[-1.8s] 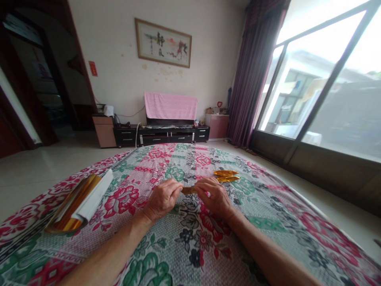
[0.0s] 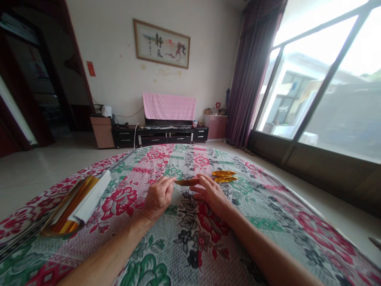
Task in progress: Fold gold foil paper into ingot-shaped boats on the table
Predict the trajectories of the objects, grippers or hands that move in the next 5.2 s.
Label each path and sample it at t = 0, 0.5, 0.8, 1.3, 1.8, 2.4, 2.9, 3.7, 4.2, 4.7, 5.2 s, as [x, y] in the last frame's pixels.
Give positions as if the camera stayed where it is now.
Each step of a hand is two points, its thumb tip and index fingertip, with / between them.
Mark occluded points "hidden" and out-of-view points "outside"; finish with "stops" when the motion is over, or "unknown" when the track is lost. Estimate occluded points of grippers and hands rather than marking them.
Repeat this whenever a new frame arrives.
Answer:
left hand: [172, 182]/[178, 178] [177, 186]/[183, 183] [183, 190]/[185, 179] [184, 190]/[186, 184] [183, 187]/[186, 185] [183, 185]/[186, 185] [183, 186]/[186, 185] [181, 186]/[182, 182] [178, 187]/[183, 182] [178, 186]/[182, 181] [175, 188]/[181, 180]
right hand: [202, 178]/[196, 175] [201, 178]/[197, 174] [200, 180]/[195, 176] [196, 182]/[192, 179] [194, 186]/[190, 181] [194, 185]/[189, 181] [196, 187]/[190, 182] [198, 183]/[192, 180] stops

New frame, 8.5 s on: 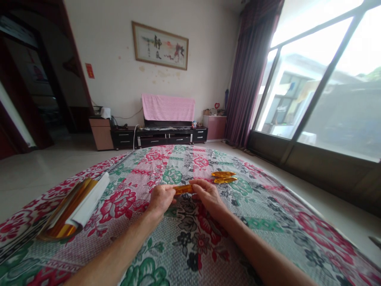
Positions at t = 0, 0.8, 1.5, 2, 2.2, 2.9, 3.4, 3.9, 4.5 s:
right hand: [193, 185]/[190, 183] [194, 183]/[191, 183] [198, 180]/[194, 181] [196, 184]/[193, 181] [195, 188]/[191, 185] [196, 189]/[193, 188] [199, 191]/[195, 191] [198, 189]/[195, 189] [197, 189]/[197, 189]

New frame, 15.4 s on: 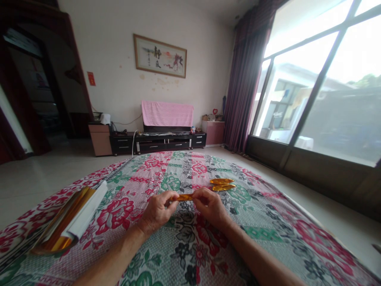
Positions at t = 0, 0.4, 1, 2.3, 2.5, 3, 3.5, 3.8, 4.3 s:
left hand: [177, 201]/[179, 198] [175, 200]/[181, 200] [177, 200]/[181, 198] [179, 202]/[184, 196] [179, 199]/[181, 189] [177, 198]/[181, 194] stops
right hand: [196, 200]/[193, 200] [196, 200]/[193, 199] [195, 198]/[194, 198] [196, 197]/[192, 198] [197, 197]/[192, 199] [194, 201]/[189, 195] stops

